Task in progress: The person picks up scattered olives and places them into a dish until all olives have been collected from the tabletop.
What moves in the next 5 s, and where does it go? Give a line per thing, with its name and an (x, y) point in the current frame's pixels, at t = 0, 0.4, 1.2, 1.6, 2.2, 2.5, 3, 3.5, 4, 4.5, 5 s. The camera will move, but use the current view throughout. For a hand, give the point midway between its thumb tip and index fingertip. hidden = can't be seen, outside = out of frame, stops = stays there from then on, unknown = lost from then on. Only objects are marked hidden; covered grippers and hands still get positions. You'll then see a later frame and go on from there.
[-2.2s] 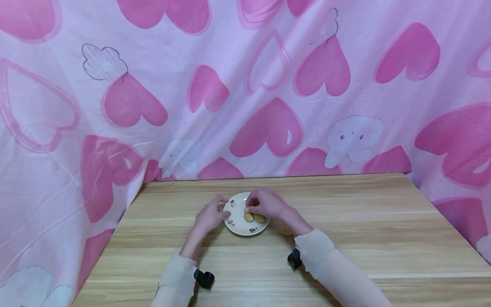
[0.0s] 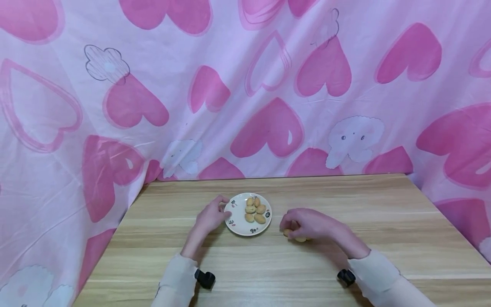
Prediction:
tan oval olive: (288, 232) (285, 232) (268, 222) (259, 221) (253, 224) stops
tan oval olive: (298, 230) (298, 230) (298, 230) (298, 230) (298, 230) (298, 230) (298, 230) (298, 230) (297, 229) (295, 229) (284, 222)
right hand: (286, 235) (284, 236) (267, 224) (257, 224) (253, 227) (258, 224) (277, 225) (293, 226) (296, 231) (295, 230) (282, 224)

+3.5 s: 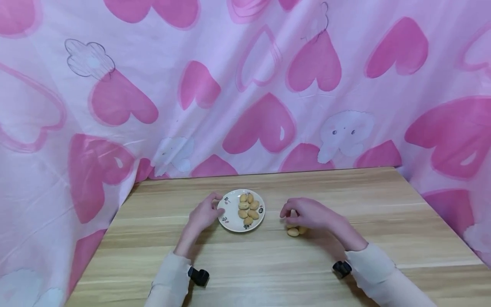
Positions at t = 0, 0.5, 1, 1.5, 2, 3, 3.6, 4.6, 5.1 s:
tan oval olive: (291, 225) (290, 225) (288, 224) (277, 218) (262, 217) (237, 221) stops
right hand: (286, 221) (289, 227) (288, 226) (275, 220) (260, 219) (236, 222) (237, 222) (266, 223) (277, 225)

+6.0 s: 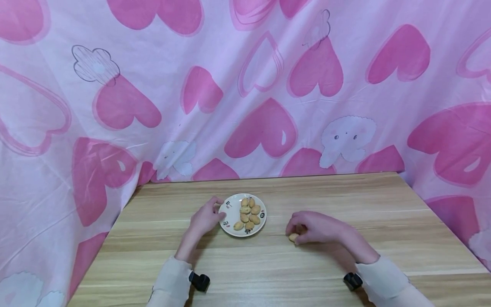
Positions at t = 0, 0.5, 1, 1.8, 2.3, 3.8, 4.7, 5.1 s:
tan oval olive: (294, 237) (288, 234) (277, 232) (265, 225) (256, 223) (234, 215) stops
right hand: (293, 241) (287, 239) (277, 237) (264, 229) (255, 226) (232, 218) (237, 216) (247, 217)

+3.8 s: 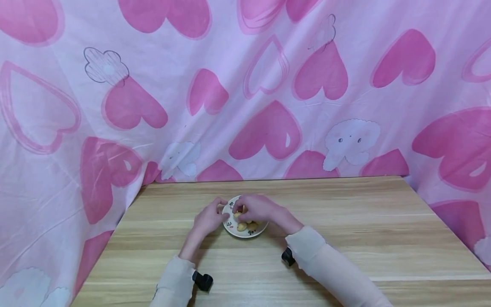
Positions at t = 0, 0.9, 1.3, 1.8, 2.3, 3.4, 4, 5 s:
tan oval olive: (306, 238) (306, 238) (306, 238) (306, 238) (306, 238) (306, 236) (295, 231) (270, 220)
right hand: (235, 218) (240, 216) (250, 218) (266, 219) (283, 225) (305, 240) (295, 236) (271, 223)

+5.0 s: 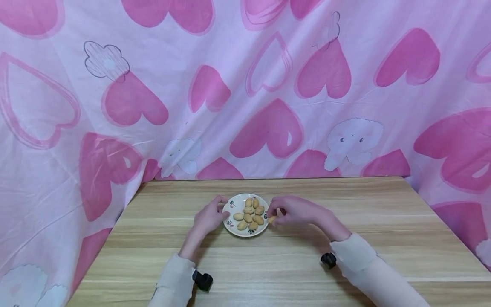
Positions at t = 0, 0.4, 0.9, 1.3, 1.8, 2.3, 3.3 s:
tan oval olive: (272, 219) (264, 215) (250, 211) (240, 208) stops
right hand: (272, 223) (263, 218) (248, 214) (238, 209) (234, 210) (237, 207) (269, 207)

